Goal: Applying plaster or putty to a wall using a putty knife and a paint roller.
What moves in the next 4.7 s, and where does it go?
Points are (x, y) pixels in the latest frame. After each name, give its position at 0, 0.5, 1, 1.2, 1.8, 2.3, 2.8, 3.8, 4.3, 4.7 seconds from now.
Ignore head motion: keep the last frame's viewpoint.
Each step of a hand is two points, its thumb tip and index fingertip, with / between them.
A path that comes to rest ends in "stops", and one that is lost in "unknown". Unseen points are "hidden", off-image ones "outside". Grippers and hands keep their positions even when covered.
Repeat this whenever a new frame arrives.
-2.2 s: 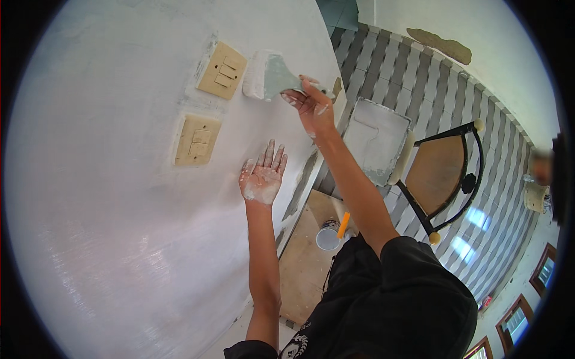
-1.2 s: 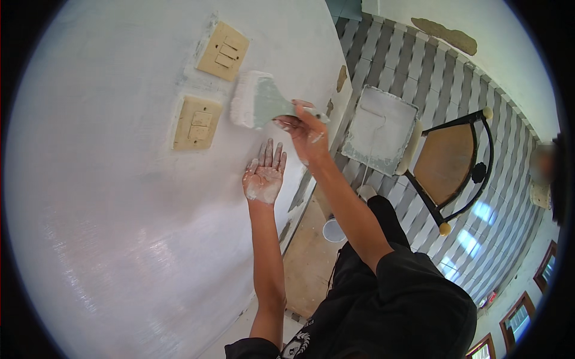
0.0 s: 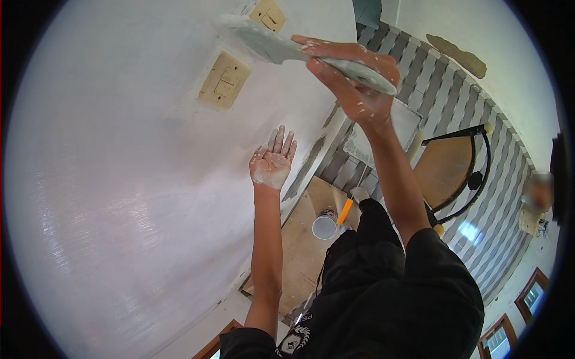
wide gray-green paintbrush: (287, 50) (281, 51) (291, 65) (296, 74) (298, 67) (285, 48) (315, 87) outside hidden hidden
right hand: (311, 66)/(309, 54) (301, 64)/(298, 55) (308, 78)/(305, 70) (313, 87)/(309, 79) (315, 76)/(311, 69) (302, 61)/(297, 53) (324, 91)/(321, 86) outside unknown

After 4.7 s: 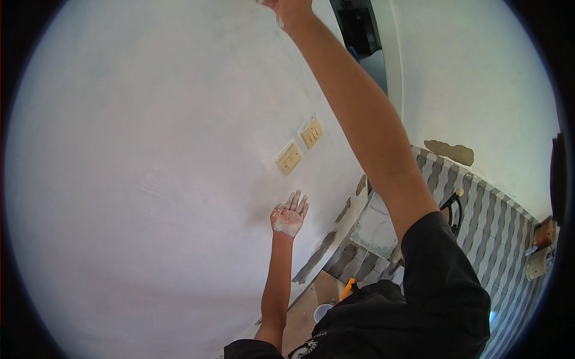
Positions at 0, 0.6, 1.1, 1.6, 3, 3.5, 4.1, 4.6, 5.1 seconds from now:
wide gray-green paintbrush: (285, 74) (287, 78) (288, 80) (289, 82) hidden (273, 103) (352, 222) (413, 215) (400, 205)
left hand: (284, 204)/(294, 193) (284, 204)/(296, 193) (280, 206)/(292, 194) (284, 208)/(296, 198) (270, 230)/(277, 223) (277, 239)/(286, 229) (268, 259)/(279, 250) (297, 283)/(307, 277) (312, 281)/(320, 276)
right hand: outside (296, 60)/(297, 66) outside (295, 68)/(295, 70) outside (285, 101)/(290, 98) (362, 223)/(360, 219) (411, 215)/(415, 217) (401, 208)/(403, 203)

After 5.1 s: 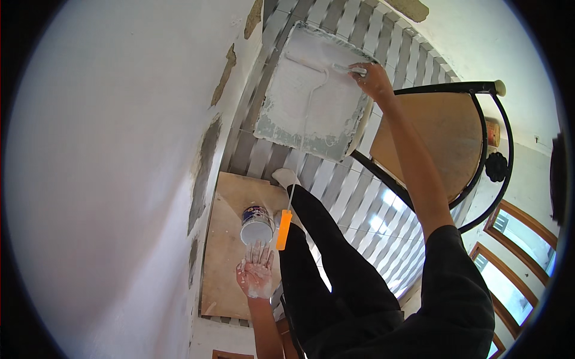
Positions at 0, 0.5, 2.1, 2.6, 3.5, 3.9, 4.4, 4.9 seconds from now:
wide gray-green paintbrush: (349, 70) (376, 93) hidden hidden hidden hidden hidden hidden
left hand: (242, 262)/(251, 242) (282, 179)/(291, 162) unknown
right hand: (354, 73)/(354, 66) (390, 91)/(383, 94) unknown

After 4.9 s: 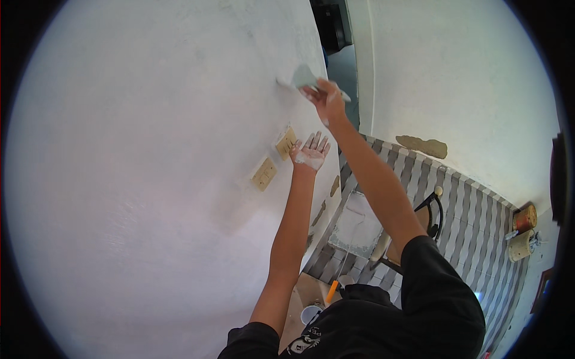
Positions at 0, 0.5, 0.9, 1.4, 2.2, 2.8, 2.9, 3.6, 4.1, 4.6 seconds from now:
wide gray-green paintbrush: (308, 79) (302, 80) (302, 40) (307, 74) (297, 78) (343, 156) (347, 165) (366, 205) (375, 205) (383, 217)
left hand: (299, 140)/(312, 134) (299, 150)/(312, 146) (295, 151)/(307, 146) (295, 154)/(307, 150) (293, 158)/(305, 154) (299, 164)/(312, 161) (307, 164)/(318, 161) (316, 249)/(325, 248) (322, 246)/(330, 245) (345, 210)/(356, 210)
right hand: (320, 80)/(317, 77) (308, 70)/(310, 74) (317, 39)/(312, 40) (316, 69)/(314, 73) (304, 70)/(303, 73) (308, 62)/(305, 67) (322, 64)/(316, 68) (368, 207)/(366, 205) (377, 205)/(377, 205) (390, 216)/(387, 215)

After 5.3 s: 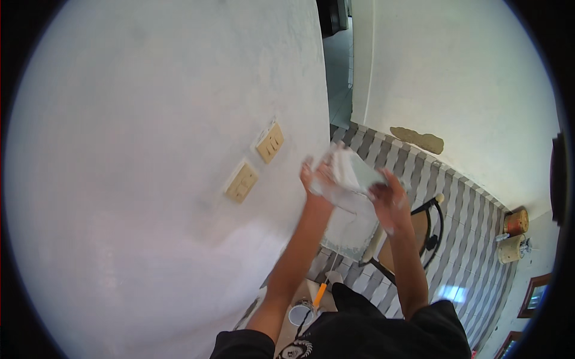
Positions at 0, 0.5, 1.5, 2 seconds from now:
wide gray-green paintbrush: (365, 175) (296, 71) (276, 23) (284, 73)
left hand: (308, 158)/(336, 144) (275, 155)/(294, 146) (263, 168)/(283, 158) unknown
right hand: (393, 180)/(383, 174) (310, 60)/(311, 62) (288, 5)/(279, 7) (288, 52)/(285, 55)

